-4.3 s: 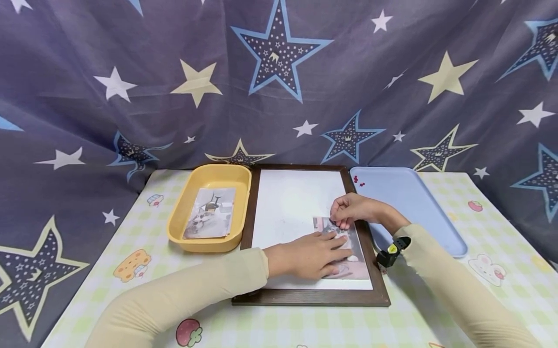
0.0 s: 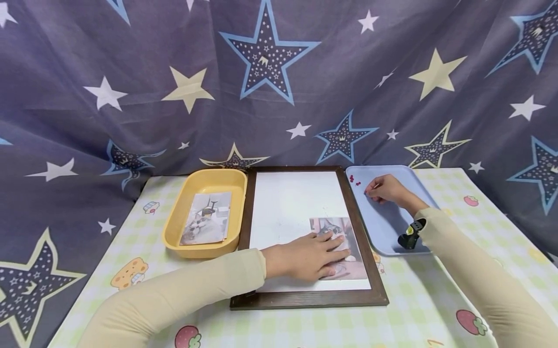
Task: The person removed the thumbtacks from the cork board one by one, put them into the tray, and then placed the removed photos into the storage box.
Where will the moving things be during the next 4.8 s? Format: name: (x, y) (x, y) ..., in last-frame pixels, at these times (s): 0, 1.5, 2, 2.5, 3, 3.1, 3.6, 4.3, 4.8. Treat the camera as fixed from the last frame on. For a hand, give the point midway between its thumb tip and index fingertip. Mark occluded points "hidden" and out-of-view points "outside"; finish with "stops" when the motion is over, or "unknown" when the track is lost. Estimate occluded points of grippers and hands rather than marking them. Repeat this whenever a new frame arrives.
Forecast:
right hand: (358, 193) (356, 193) (356, 190) (331, 197) (327, 208) (327, 209) (325, 211) stops

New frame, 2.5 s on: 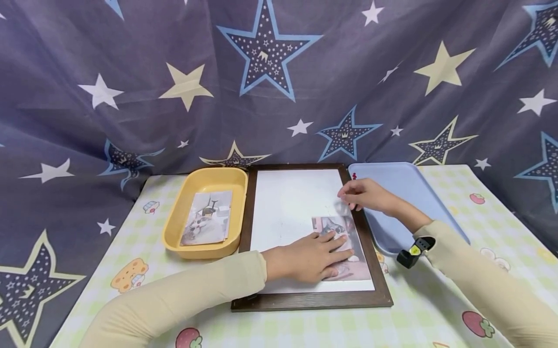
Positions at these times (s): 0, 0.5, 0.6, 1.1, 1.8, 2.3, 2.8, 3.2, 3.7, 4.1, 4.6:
right hand: (333, 196) (329, 208) (329, 208) (327, 210) (327, 212) stops

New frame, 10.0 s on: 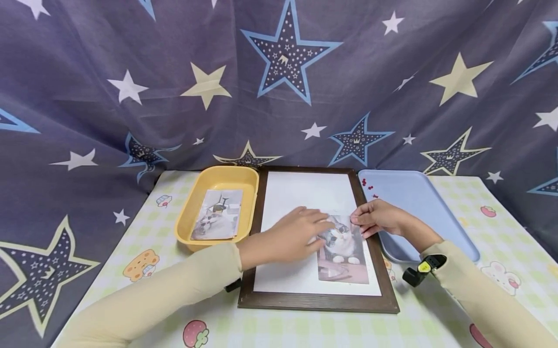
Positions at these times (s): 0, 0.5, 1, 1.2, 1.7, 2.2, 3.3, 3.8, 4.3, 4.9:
pink photo of a gray and white cat: (342, 247) (330, 236) (322, 210) (318, 203) (298, 191) (279, 187) (242, 197) (232, 206) (224, 210) (219, 208)
left hand: (323, 232) (265, 181) (212, 170) (200, 173) (187, 185) (188, 190) stops
right hand: (343, 221) (343, 211) (340, 191) (335, 185) (318, 173) (298, 167) (256, 171) (242, 180) (235, 185) (233, 185)

